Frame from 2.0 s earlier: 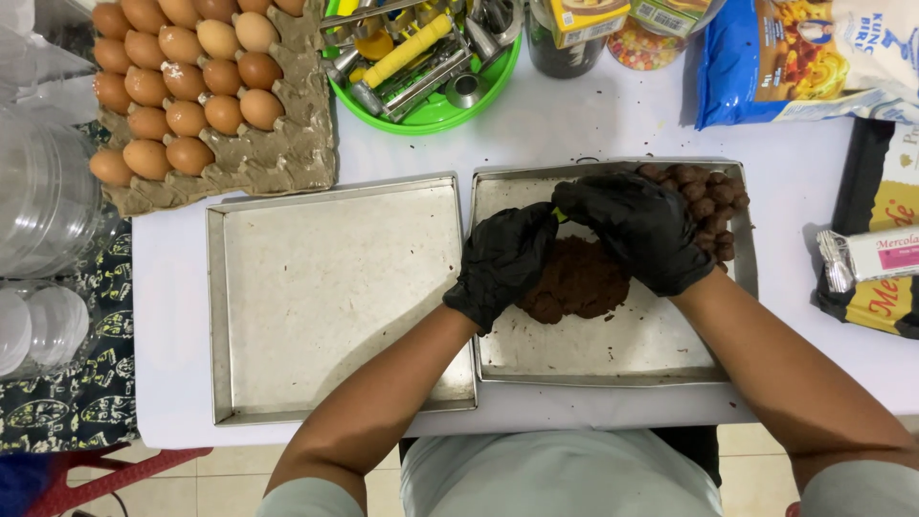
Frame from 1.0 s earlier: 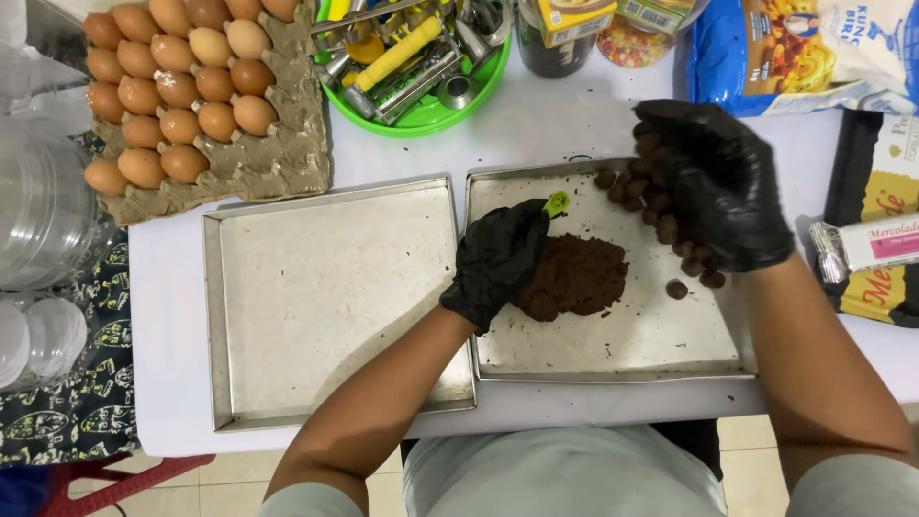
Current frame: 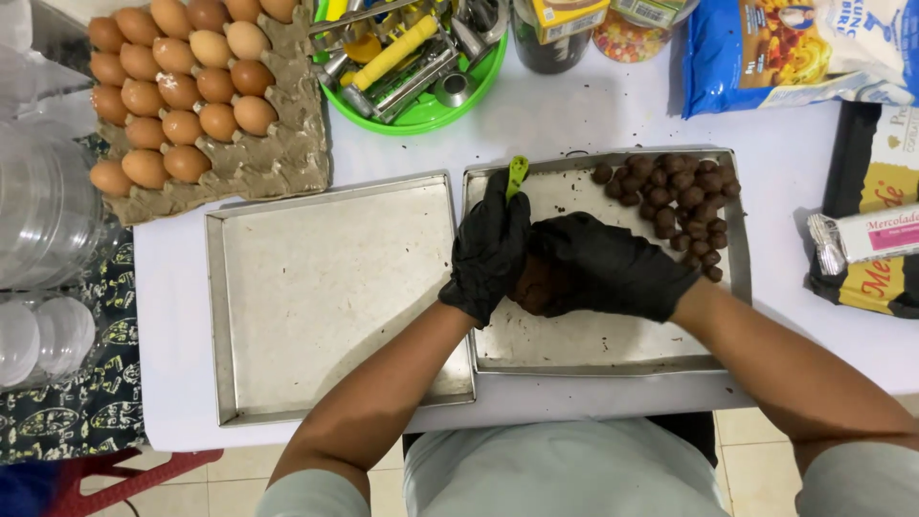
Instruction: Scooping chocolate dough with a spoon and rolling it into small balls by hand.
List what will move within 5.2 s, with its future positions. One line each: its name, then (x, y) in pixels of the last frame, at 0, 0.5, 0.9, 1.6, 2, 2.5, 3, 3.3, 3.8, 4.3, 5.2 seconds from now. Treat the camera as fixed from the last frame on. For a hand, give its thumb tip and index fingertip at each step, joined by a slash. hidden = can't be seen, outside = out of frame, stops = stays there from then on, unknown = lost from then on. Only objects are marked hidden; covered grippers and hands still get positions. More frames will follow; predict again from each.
small green plastic measuring spoon: (515, 177) (529, 180) (533, 178) (533, 185) (530, 182) (533, 177) (546, 188) (556, 197) stops
small chocolate dough ball: hidden hidden (563, 237) hidden hidden (571, 238) (579, 201) (569, 195) (563, 193) (565, 203) (591, 181)
left hand: (529, 205)/(507, 175) (547, 215)/(519, 186) (555, 219)/(523, 192) (535, 220)/(531, 195) (538, 212)/(512, 185) (555, 216)/(523, 181) (536, 208)/(537, 180) (540, 212)/(544, 188) (541, 217)/(546, 197) (548, 217)/(553, 199) (556, 197)/(564, 204)
right hand: (602, 257)/(573, 230) (590, 266)/(570, 234) (573, 253)/(562, 212) (560, 225)/(554, 201) (573, 239)/(565, 200) (568, 248)/(560, 216) (576, 208)/(571, 183) (564, 204)/(566, 179) (577, 202)/(570, 182) (578, 207)/(564, 195) (603, 190)/(601, 172)

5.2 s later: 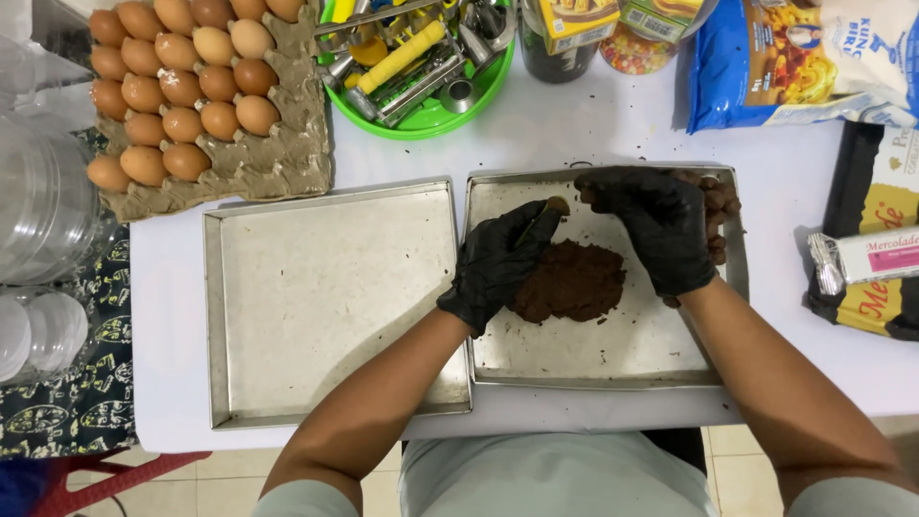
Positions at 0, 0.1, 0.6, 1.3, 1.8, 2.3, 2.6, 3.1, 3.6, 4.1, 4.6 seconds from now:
small chocolate dough ball: (587, 195) (580, 210) (581, 203) (583, 193) (583, 229) hidden hidden hidden hidden hidden hidden
left hand: (553, 211)/(561, 217) (552, 212)/(555, 213) (539, 232)/(543, 209) (536, 232)/(542, 209) (542, 241)/(539, 216) (538, 228)/(545, 219) (526, 227)/(538, 210) (535, 221)/(549, 228) (539, 233)/(545, 223) (551, 236)/(545, 240) (552, 240)/(538, 209)
right hand: (599, 204)/(598, 186) (592, 211)/(595, 195) (572, 221)/(559, 196) (590, 198)/(584, 164) (595, 198)/(582, 171) (623, 263)/(617, 239) (627, 292)/(625, 268) (606, 265)/(608, 237) (581, 230)/(588, 193) (574, 230)/(574, 204) (572, 232)/(574, 194)

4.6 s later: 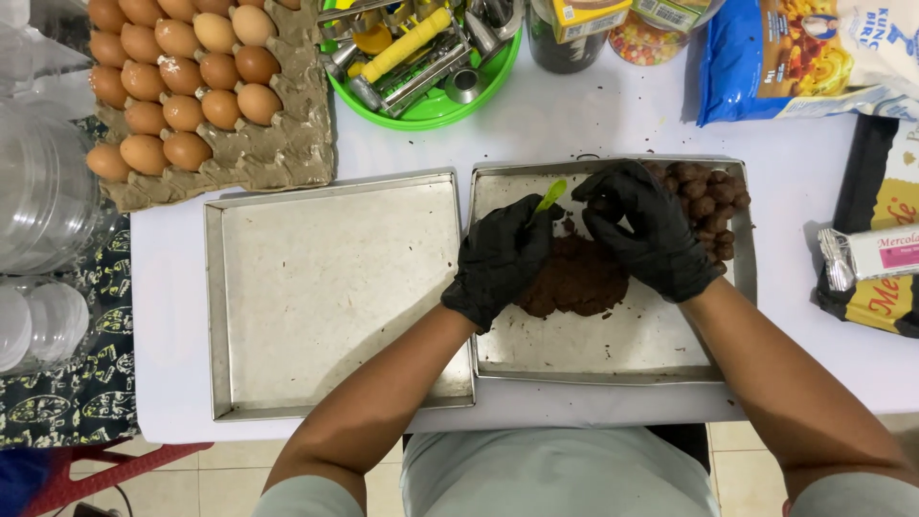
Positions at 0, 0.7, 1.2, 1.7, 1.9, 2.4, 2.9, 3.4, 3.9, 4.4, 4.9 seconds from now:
small green plastic measuring spoon: (550, 198) (564, 205) (550, 210) (551, 205) (550, 206) (554, 201) (558, 203) (563, 205) (565, 193) (563, 211) (569, 218)
small chocolate dough ball: hidden (598, 210) (597, 212) (596, 214) (599, 212) (605, 207) (607, 203) (606, 205) (607, 190) (575, 207) (576, 207)
left hand: (555, 228)/(541, 198) (556, 231)/(539, 190) (549, 221)/(536, 183) (546, 216)/(549, 185) (543, 217)/(553, 188) (543, 213)/(547, 192) (547, 217)/(551, 194) (553, 213)/(556, 194) (545, 216)/(551, 209) (544, 223)/(551, 207) (550, 230)/(558, 214)
right hand: (576, 220)/(578, 181) (584, 214)/(581, 185) (585, 219)/(576, 189) (584, 225)/(583, 186) (589, 223)/(575, 200) (597, 207)/(588, 189) (597, 209)/(590, 186) (599, 206)/(585, 179) (607, 195)/(601, 167) (585, 212)/(581, 192) (591, 202)/(572, 176)

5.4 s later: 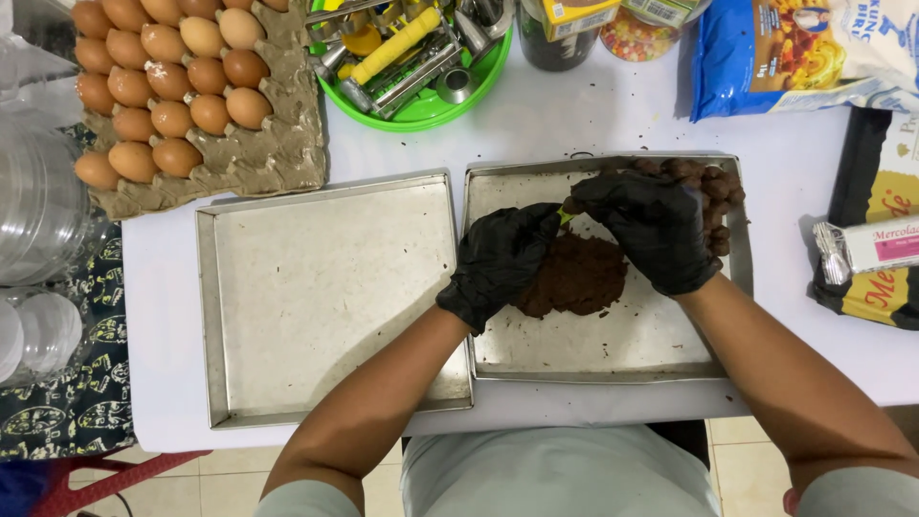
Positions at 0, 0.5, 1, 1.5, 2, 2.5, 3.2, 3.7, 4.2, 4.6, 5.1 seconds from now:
small chocolate dough ball: (573, 205) (564, 194) (595, 191) (584, 195) (574, 200) (608, 177) (574, 199) (575, 199) (573, 185) (715, 152) (715, 176)
right hand: (592, 205)/(585, 196) (586, 211)/(580, 191) (600, 188)/(607, 161) (580, 210)/(573, 188) (574, 215)/(576, 177) (596, 185)/(608, 167) (579, 209)/(576, 177) (599, 205)/(597, 181) (587, 207)/(578, 199) (763, 166)/(735, 117) (725, 225)/(715, 169)

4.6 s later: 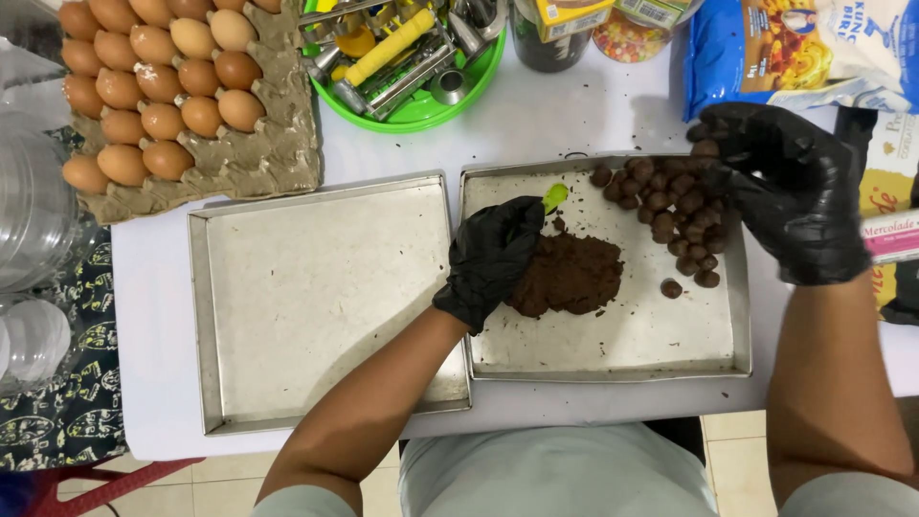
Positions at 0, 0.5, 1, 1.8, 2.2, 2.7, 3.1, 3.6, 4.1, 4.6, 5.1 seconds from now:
small green plastic measuring spoon: (553, 200) (551, 199) (517, 173) (516, 177) (517, 177) (514, 174) (522, 175) (522, 178) (523, 178) (545, 197) (544, 206)
small chocolate dough ball: (705, 149) (705, 173) (705, 173) (705, 173) (705, 173) (705, 173) hidden hidden hidden hidden hidden
small piece of chocolate dough: hidden hidden hidden hidden hidden hidden (561, 211) (566, 215) (565, 223) (554, 191) (553, 198)
left hand: (532, 210)/(538, 202) (533, 209)/(537, 202) (526, 207)/(494, 176) (511, 214)/(505, 187) (512, 206)/(494, 181) (514, 208)/(494, 182) (521, 214)/(496, 185) (520, 219)/(504, 190) (517, 215)/(502, 180) (536, 216)/(523, 187) (536, 215)/(540, 200)
right hand: (753, 163)/(724, 114) (716, 221)/(705, 166) (574, 208)/(565, 168) (564, 233)/(554, 227) (583, 229)/(560, 213) (549, 253)/(536, 225) (555, 238)/(544, 201) (563, 236)/(553, 215) (566, 227)/(558, 210) (567, 203)/(562, 175) (567, 198)/(561, 174)

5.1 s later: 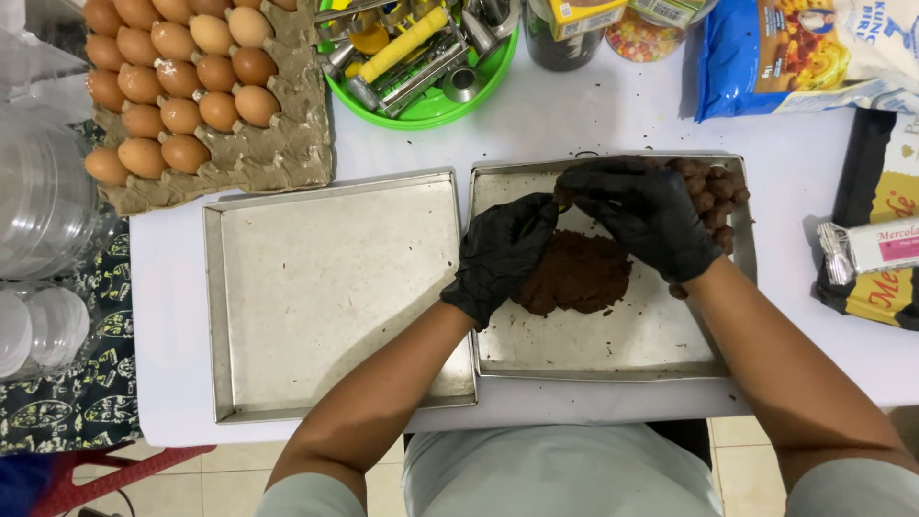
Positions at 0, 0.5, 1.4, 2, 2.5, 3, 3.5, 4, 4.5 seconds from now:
small green plastic measuring spoon: (554, 205) (546, 216) (542, 212) (534, 216) (550, 220) (558, 205) (553, 208) (551, 213) (538, 236)
small piece of chocolate dough: (564, 197) (568, 201) (561, 196) (557, 194) (574, 185) (594, 176) (567, 196) (561, 201) hidden
left hand: (547, 214)/(551, 199) (549, 215)/(552, 204) (542, 211)/(550, 206) (537, 218)/(535, 199) (549, 227)/(550, 211) (547, 223)/(546, 212) (546, 222)/(543, 216) stops
right hand: (579, 197)/(573, 173) (581, 200)/(578, 182) (593, 190)/(591, 174) (584, 208)/(583, 178) (574, 218)/(553, 192) (592, 191)/(582, 156) (574, 202)/(569, 181) (574, 206)/(563, 189) (578, 215)/(565, 195)

